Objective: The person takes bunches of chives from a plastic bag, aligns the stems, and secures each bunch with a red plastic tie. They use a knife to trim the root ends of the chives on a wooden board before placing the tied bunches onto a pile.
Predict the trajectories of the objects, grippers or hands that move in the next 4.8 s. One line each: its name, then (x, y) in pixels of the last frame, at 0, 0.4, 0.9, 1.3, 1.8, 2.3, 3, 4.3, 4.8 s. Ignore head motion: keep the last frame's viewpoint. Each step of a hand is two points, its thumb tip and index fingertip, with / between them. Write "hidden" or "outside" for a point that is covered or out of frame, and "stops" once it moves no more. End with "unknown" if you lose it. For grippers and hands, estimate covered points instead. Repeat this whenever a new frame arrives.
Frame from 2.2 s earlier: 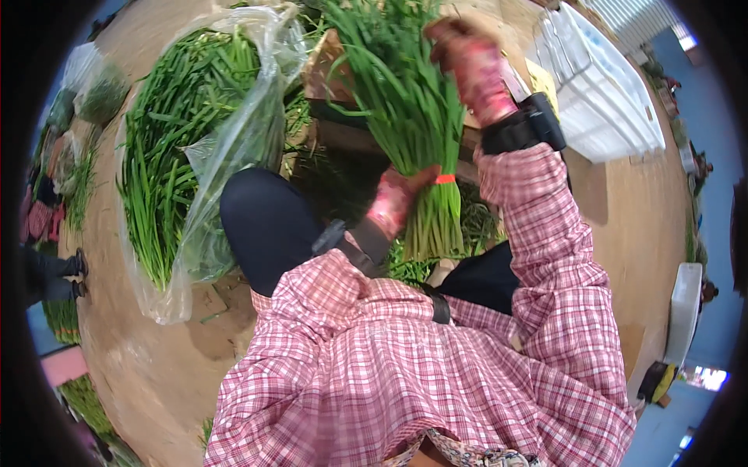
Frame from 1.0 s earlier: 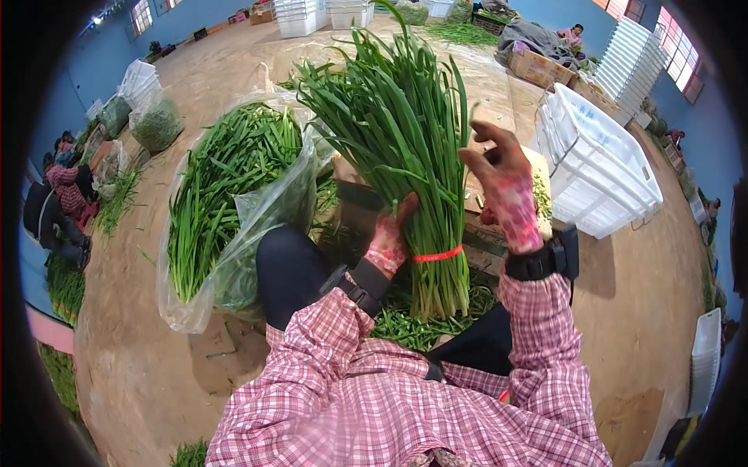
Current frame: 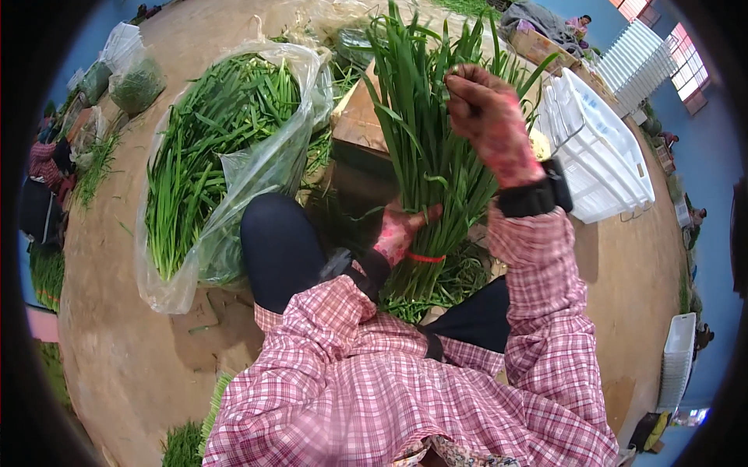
chive bunch bound with red tie: (435, 163) (430, 155) (378, 105) (121, 391) outside (260, 456) (268, 453) hidden hidden
left hand: (435, 210)/(428, 191) (435, 204)/(429, 186) (380, 138)/(364, 111) (99, 380)/(89, 324) outside (231, 448)/(218, 466) (209, 443)/(195, 440) (101, 274)/(92, 251) unknown
right hand: (448, 91)/(439, 98) (437, 152)/(434, 154) (516, 194)/(508, 191) (419, 216)/(417, 219) (393, 238)/(394, 242) (413, 240)/(416, 244) (425, 236)/(428, 238) (538, 322)/(536, 324) (471, 348)/(471, 349)

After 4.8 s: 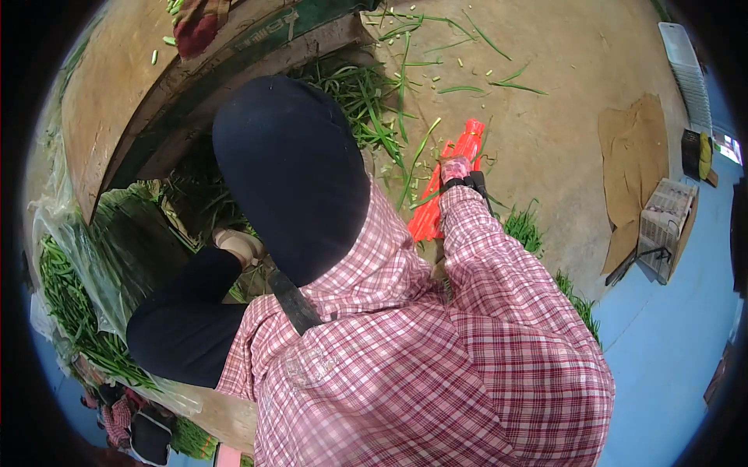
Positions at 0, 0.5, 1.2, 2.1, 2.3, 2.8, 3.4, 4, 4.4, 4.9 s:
red plastic tie: hidden (457, 137) (199, 26) outside (278, 29) hidden outside (156, 149) (156, 164) (170, 134)
knife with black handle: hidden outside outside (166, 31) hidden outside hidden outside outside outside
reddish-brown rag: (199, 26) (199, 26) (194, 3) (291, 4) (263, 2) hidden outside (161, 9) stops
right hand: (443, 150)/(444, 150) (452, 129)/(451, 132) outside outside outside outside outside outside outside outside

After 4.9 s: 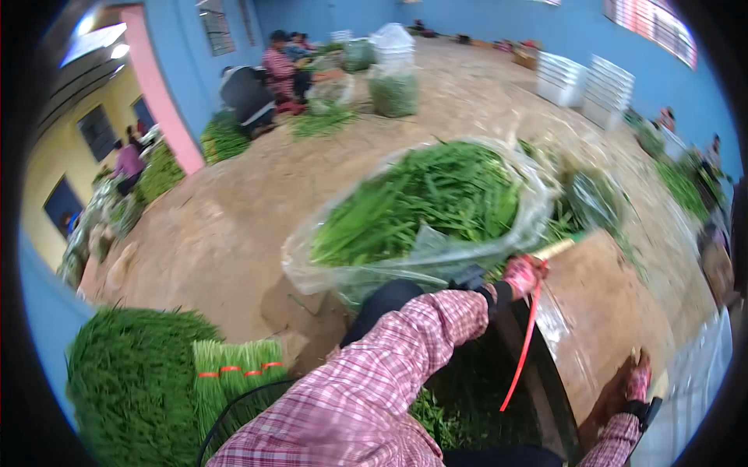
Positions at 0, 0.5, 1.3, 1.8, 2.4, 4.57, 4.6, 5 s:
red plastic tie: (527, 339) (578, 276) (577, 310) (597, 317) hidden hidden hidden (593, 303)
untied bunch of chives: hidden hidden hidden hidden hidden (314, 151) (320, 136) (410, 76)
left hand: (519, 257)/(518, 257) (507, 196)/(508, 190) (520, 239)/(531, 233) (546, 249)/(544, 231) (270, 241)/(258, 236) (361, 249)/(339, 202) (361, 251)/(340, 205) (347, 252)/(335, 206)
right hand: (621, 352)/(624, 341) (562, 357)/(580, 321) (636, 353)/(625, 344) (605, 314)/(600, 317) (408, 234)/(385, 201) (308, 133)/(307, 114) (317, 106)/(314, 90) outside

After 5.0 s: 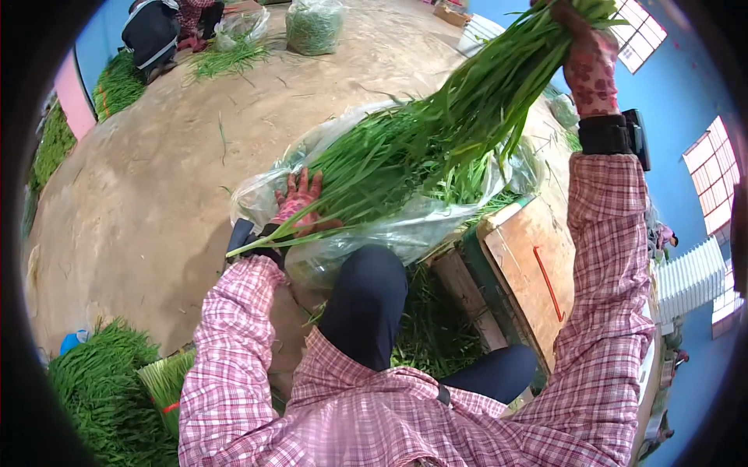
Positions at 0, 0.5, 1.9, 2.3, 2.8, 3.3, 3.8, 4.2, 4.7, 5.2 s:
untied bunch of chives: (497, 88) (569, 148) (509, 289) (558, 259) (582, 216) (518, 173) (468, 241) (449, 224) (426, 219) (432, 221)
left hand: (334, 227)/(316, 174) (324, 197)/(328, 219) (498, 288)/(519, 306) (552, 298)/(560, 276) (555, 251)/(563, 242) (525, 191)/(527, 184) (470, 226)/(478, 188) (462, 220)/(466, 208) (440, 199)/(443, 196) (438, 201)/(441, 196)
right hand: (569, 7)/outside (647, 81)/(637, 73) (458, 359)/(449, 347) (565, 288)/(568, 264) (571, 250)/(569, 230) (595, 291)/(591, 275) (523, 315)/(530, 307) (499, 314)/(505, 308) (495, 315)/(505, 298) (488, 305)/(493, 303)

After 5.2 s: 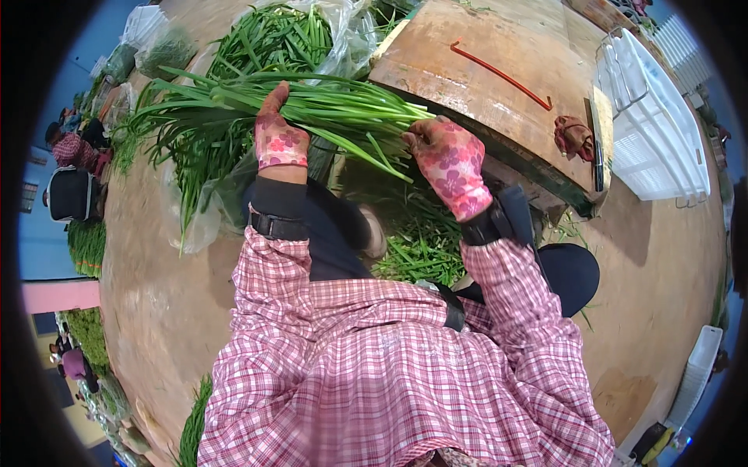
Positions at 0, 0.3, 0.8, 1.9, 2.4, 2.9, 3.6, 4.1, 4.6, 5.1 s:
untied bunch of chives: (292, 111) (293, 110) (295, 111) (302, 105) (308, 102) (316, 101) (307, 95) (314, 92) (274, 134) (263, 144)
left hand: (276, 92)/(281, 84) (280, 90)/(281, 84) (287, 88)/(294, 84) (295, 85)/(293, 78) (296, 85)/(291, 79) (300, 81)/(301, 73) (303, 81)/(296, 71) (267, 76)/(285, 65) (211, 115)/(200, 81) (206, 125)/(202, 102)
right hand: (409, 144)/(419, 136) (428, 129)/(434, 123) (445, 145)/(447, 141) (415, 144)/(409, 134) (423, 131)/(422, 129) (433, 122)/(432, 117) (439, 137)/(432, 134) (428, 142)/(428, 132) (469, 162)/(471, 142) (423, 158)/(425, 150)

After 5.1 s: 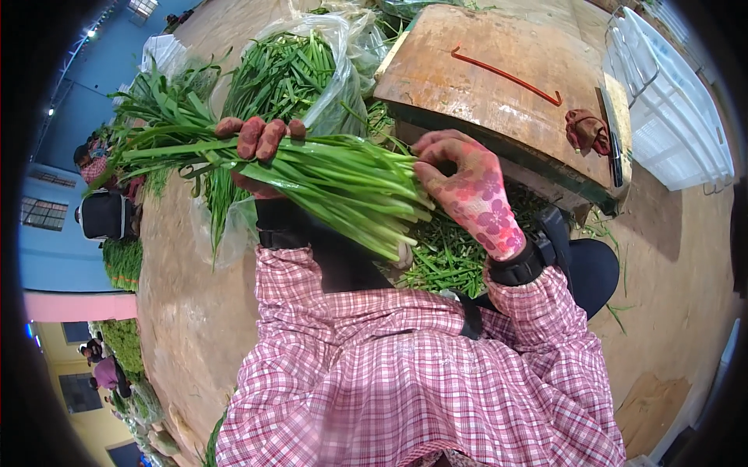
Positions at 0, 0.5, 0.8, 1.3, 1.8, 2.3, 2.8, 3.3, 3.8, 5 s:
untied bunch of chives: (275, 166) (267, 183) (273, 185) (273, 196) (272, 190) (274, 188) (280, 175) (286, 161) (307, 141) (450, 114)
left hand: (222, 152)/(216, 134) (224, 177)/(215, 162) (227, 188)/(225, 171) (238, 194)/(227, 188) (228, 190)/(218, 190) (225, 192)/(219, 180) (216, 170)/(205, 162) (247, 160)/(229, 137) (252, 125)/(252, 101) (427, 144)/(446, 144)
right hand: (425, 168)/(427, 160) (447, 140)/(438, 145) (385, 186)/(386, 175) (388, 181)/(388, 178) (399, 196)/(402, 184) (417, 184)/(410, 182) (457, 170)/(461, 155) (458, 158)/(455, 154) (467, 142)/(481, 122) (476, 154)/(453, 155)

